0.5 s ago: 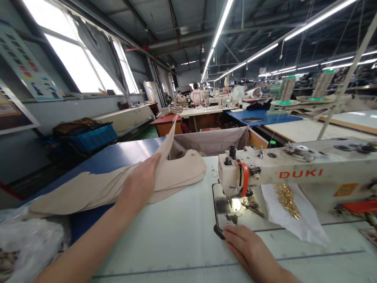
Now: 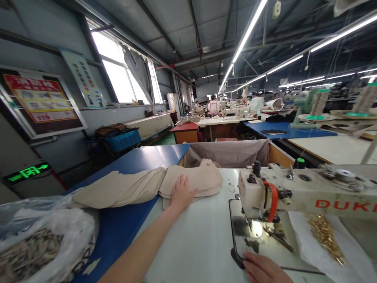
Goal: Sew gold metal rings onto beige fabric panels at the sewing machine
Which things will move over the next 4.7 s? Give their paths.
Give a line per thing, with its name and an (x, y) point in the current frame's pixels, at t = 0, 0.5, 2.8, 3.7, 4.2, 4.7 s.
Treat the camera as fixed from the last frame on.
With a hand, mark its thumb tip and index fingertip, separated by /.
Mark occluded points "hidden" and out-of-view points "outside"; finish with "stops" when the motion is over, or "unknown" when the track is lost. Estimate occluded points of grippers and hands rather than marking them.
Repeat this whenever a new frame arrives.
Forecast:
beige fabric panel: (115, 187) (111, 188) (195, 268) (214, 236) (204, 251) (204, 251)
left hand: (192, 187)/(185, 177) (127, 190)/(121, 197) unknown

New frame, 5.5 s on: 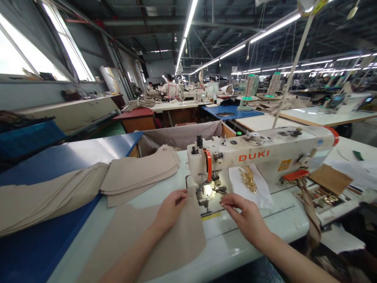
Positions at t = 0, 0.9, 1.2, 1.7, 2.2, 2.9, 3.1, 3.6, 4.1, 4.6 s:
beige fabric panel: (147, 238) (147, 238) (147, 238) (147, 238) (147, 238) (147, 238) (147, 238) (147, 238) (147, 238) (139, 248)
small gold metal ring: (221, 203) (197, 220) (196, 227) (198, 233) (197, 239) (194, 245) (196, 239) (200, 234) (203, 233) (210, 224)
short beige fabric tab: (186, 199) (191, 220) (191, 229) (192, 235) (193, 241) (193, 246) (193, 241) (198, 234) (200, 233) (206, 224)
left hand: (186, 197)/(187, 200) (191, 221)/(192, 223) (193, 229)/(192, 234) (191, 228)/(193, 232) (199, 238)/(197, 237) (193, 245)/(192, 245) (196, 242)/(193, 244) (199, 236)/(195, 234) (199, 236)/(196, 237) (190, 210)/(191, 199)
right hand: (224, 205)/(220, 204) (196, 222)/(196, 218) (197, 228)/(195, 223) (196, 234)/(199, 232) (195, 238)/(200, 235) (196, 254)/(198, 248) (200, 243)/(200, 248) (201, 237)/(204, 238) (205, 235)/(202, 241) (212, 224)/(210, 231)

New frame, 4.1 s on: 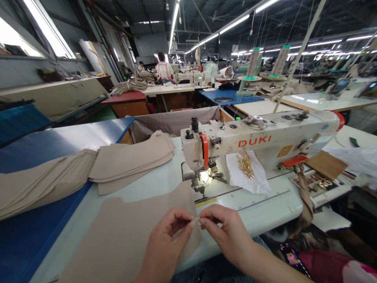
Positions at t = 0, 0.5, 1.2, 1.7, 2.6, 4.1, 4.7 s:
beige fabric panel: (131, 234) (132, 235) (134, 247) (136, 244) (137, 242) (138, 237) (136, 240)
small gold metal ring: (198, 219) (205, 210) (191, 194) (195, 191) (195, 195) hidden hidden
short beige fabric tab: (195, 220) (201, 210) (188, 194) (192, 193) (192, 195) hidden hidden
left hand: (194, 223)/(191, 224) (185, 197)/(186, 185) (186, 197)/(189, 199) (188, 197)/(191, 201) (189, 196)/(192, 200) stops
right hand: (200, 221)/(197, 227) (207, 210)/(205, 217) (193, 197)/(192, 202) (197, 193)/(194, 197) (198, 201)/(196, 201) (194, 218)/(194, 218) (194, 208)/(194, 207)

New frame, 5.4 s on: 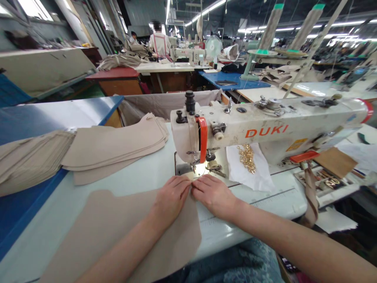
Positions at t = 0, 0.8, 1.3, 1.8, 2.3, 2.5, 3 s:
beige fabric panel: (125, 230) (137, 208) (136, 215) (133, 215) (135, 209) (135, 209) (135, 213)
left hand: (190, 185)/(194, 186) (194, 170)/(197, 171) (193, 174)/(196, 171) (191, 181)/(195, 175) (192, 177)/(195, 172) (192, 175)/(194, 170) (191, 173)/(194, 170)
right hand: (193, 196)/(194, 196) (197, 181)/(197, 181) (197, 183)/(197, 181) (196, 190)/(197, 189) (195, 188)/(197, 186) stops

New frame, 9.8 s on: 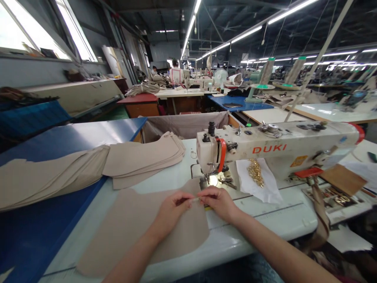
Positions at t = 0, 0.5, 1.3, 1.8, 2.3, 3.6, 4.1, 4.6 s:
beige fabric panel: (146, 224) (146, 224) (146, 224) (146, 224) (146, 224) (146, 224) (146, 239) (146, 242)
small gold metal ring: (200, 198) (196, 199) (193, 199) (194, 206) (197, 204) (203, 209) (208, 202) (203, 199)
short beige fabric tab: (194, 200) (192, 200) (190, 201) (193, 206) (195, 205) (199, 208) (204, 203) (200, 199)
left hand: (193, 202)/(195, 201) (191, 200)/(192, 200) (194, 199)/(193, 200) (194, 209)/(192, 209) (192, 209)/(192, 210) (196, 204)/(197, 199) (196, 207)/(198, 190) (198, 202)/(204, 198)
right hand: (199, 199)/(198, 197) (198, 198)/(199, 197) (192, 199)/(194, 198) (193, 213)/(196, 207) (200, 208)/(198, 212) (204, 210)/(204, 212) (207, 204)/(209, 205) (202, 201)/(203, 204)

